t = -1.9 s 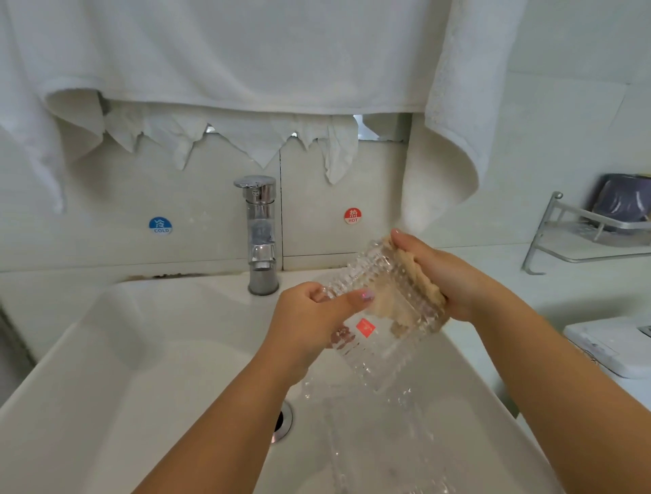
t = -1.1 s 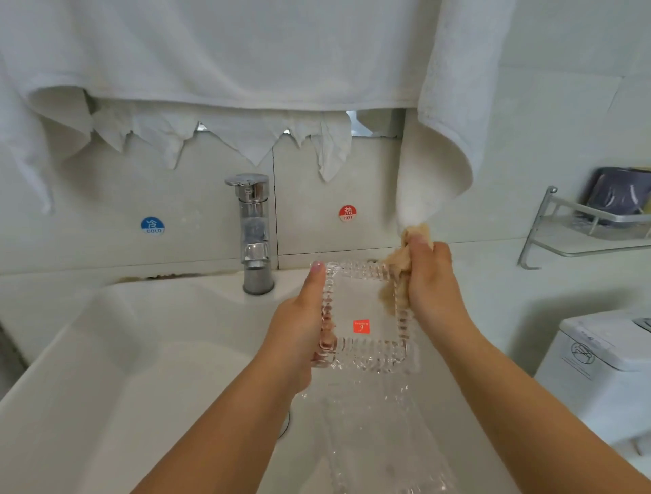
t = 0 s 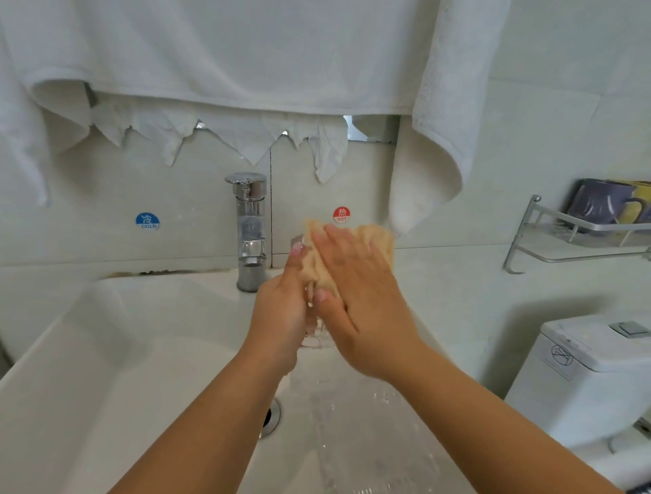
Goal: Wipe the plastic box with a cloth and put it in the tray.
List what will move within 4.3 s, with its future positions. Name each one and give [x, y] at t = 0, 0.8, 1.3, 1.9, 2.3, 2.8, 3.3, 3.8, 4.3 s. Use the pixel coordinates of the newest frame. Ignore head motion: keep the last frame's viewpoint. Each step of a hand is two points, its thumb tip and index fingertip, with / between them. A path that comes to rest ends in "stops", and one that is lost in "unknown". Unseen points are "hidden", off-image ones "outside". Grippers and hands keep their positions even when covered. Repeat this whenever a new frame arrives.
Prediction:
clear ribbed box with red sticker: [334, 295] [330, 295] [329, 303] [322, 315] [329, 316] [336, 315] [342, 312] [421, 316] outside
tan cloth: [349, 255] [343, 278] [343, 279] [425, 355] [416, 363] [419, 361] [421, 382] stops
left hand: [291, 238]/[321, 277] [284, 240]/[313, 275] [279, 252]/[307, 283] [282, 260]/[297, 303] [290, 258]/[299, 303] [293, 255]/[310, 299] [311, 252]/[322, 296] [436, 353]/[383, 304] [590, 322]/[577, 319]
right hand: [320, 283]/[319, 229] [311, 307]/[343, 247] [374, 283]/[366, 281] [461, 321]/[456, 326] [429, 337]/[432, 328] [430, 321]/[438, 312] [422, 290]/[426, 295] [445, 272]/[406, 310] outside

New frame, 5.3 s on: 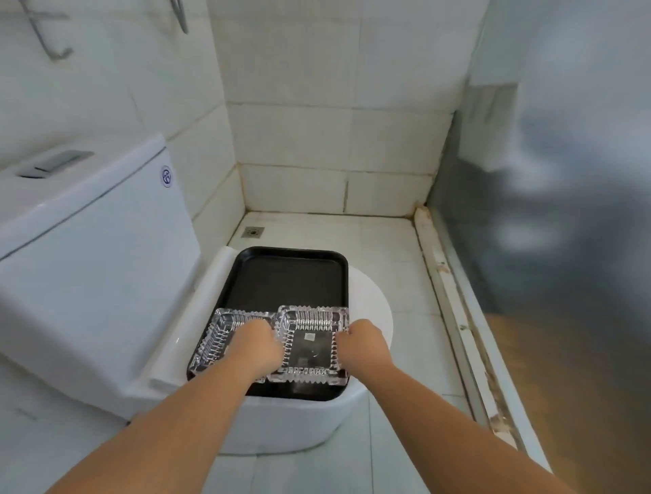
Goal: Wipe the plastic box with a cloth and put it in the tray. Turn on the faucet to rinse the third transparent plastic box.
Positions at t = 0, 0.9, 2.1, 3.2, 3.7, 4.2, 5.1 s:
right hand: [346, 338]/[350, 344] [344, 330]/[343, 331] unknown

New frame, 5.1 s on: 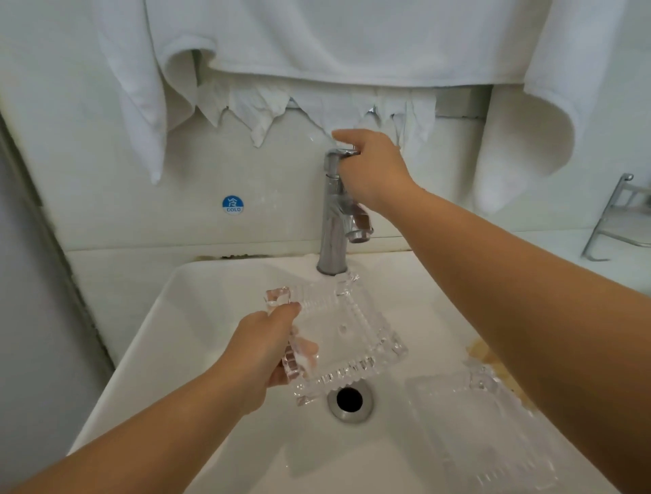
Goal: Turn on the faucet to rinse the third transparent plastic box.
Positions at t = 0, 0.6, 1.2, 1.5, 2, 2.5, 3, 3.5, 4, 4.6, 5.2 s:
clear ribbed square box: [335, 337] [338, 336] [338, 340] [339, 341] [337, 340] [334, 340] [334, 337] [330, 334] [317, 324] [331, 318] [325, 317]
left hand: [299, 306]/[302, 325] [302, 305]/[306, 324] [303, 306]/[308, 325] [305, 312]/[312, 328] [305, 312]/[309, 325] [301, 311]/[307, 327] [304, 308]/[308, 323] [293, 303]/[300, 315] [289, 305]/[296, 313] [296, 324]/[302, 325] [286, 306]/[296, 311]
right hand: [345, 158]/[332, 127] [344, 150]/[322, 149] [364, 162]/[369, 135] [332, 328]/[341, 327] [337, 315]/[344, 325] [343, 310]/[349, 324] [342, 301]/[346, 322] [335, 296]/[338, 314] [335, 303]/[340, 324] [349, 304]/[356, 312] [346, 305]/[347, 302]

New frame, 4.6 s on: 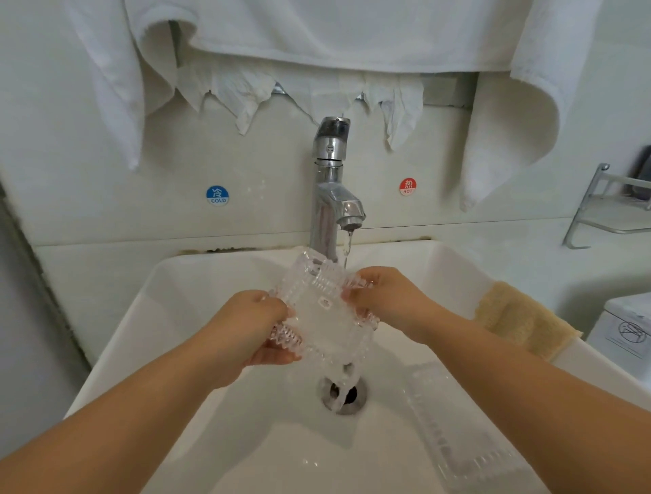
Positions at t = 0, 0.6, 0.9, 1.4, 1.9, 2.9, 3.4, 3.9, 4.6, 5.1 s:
clear ribbed square box: [323, 311] [317, 309] [317, 299] [314, 295] [323, 304] [327, 312] [331, 319] [372, 308] [370, 317] [373, 305]
left hand: [288, 317]/[294, 318] [277, 299]/[288, 304] [278, 300]/[289, 297] [294, 310]/[294, 298] [318, 320]/[309, 314] [308, 306]/[309, 317] [301, 320]/[295, 321] [328, 307]/[330, 318] [340, 297]/[313, 331] [345, 291]/[322, 320]
right hand: [341, 296]/[348, 303] [338, 297]/[339, 294] [329, 287]/[327, 286] [320, 290]/[320, 294] [318, 301]/[324, 304] [335, 298]/[341, 305] [347, 277]/[367, 302] [379, 259]/[405, 279] [368, 263]/[399, 282] [379, 258]/[408, 277]

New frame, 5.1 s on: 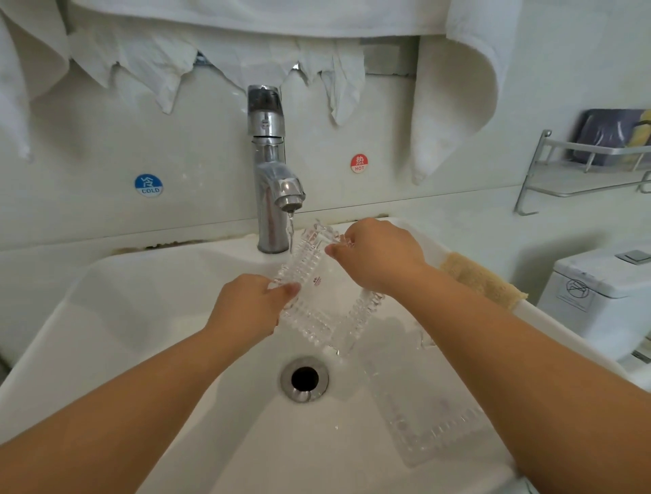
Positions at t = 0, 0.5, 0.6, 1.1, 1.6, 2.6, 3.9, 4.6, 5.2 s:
clear ribbed square box: [328, 288] [332, 294] [328, 291] [294, 300] [276, 278] [271, 280] [278, 283] [274, 282] [281, 283]
left hand: [297, 277]/[276, 309] [293, 302]/[286, 323] [295, 286]/[274, 317] [267, 262]/[267, 291] [244, 237]/[245, 270] [234, 241]/[228, 271] [260, 267]/[251, 265] [254, 273]/[250, 264] [250, 292]/[257, 276]
right hand: [330, 239]/[359, 255] [326, 245]/[361, 259] [319, 248]/[355, 265] [300, 304]/[334, 291] [291, 287]/[301, 269] [287, 280]/[295, 274] [298, 270]/[296, 266] [281, 283]/[279, 279] [280, 265]/[288, 270]

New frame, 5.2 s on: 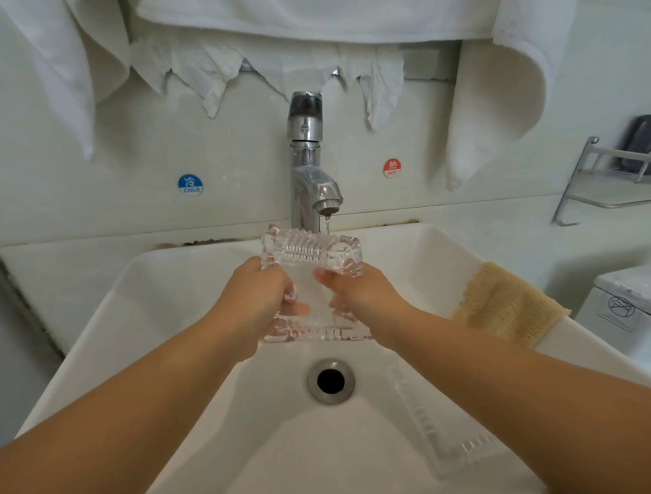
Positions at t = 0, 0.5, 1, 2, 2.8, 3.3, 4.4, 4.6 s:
clear ribbed square box: [312, 285] [301, 274] [292, 269] [292, 265] [289, 279] [307, 282] [307, 295] [304, 296]
left hand: [283, 293]/[290, 277] [272, 271]/[278, 257] [259, 266]/[256, 248] [255, 251]/[267, 253] [261, 273]/[266, 264] [290, 275]/[291, 269] [285, 277]/[281, 275] [281, 276]/[282, 277]
right hand: [312, 267]/[319, 272] [310, 273]/[311, 292] [298, 286]/[304, 305] [305, 278]/[310, 322] [309, 304]/[303, 313] [324, 273]/[336, 305] [320, 266]/[321, 302] [330, 281]/[328, 301]

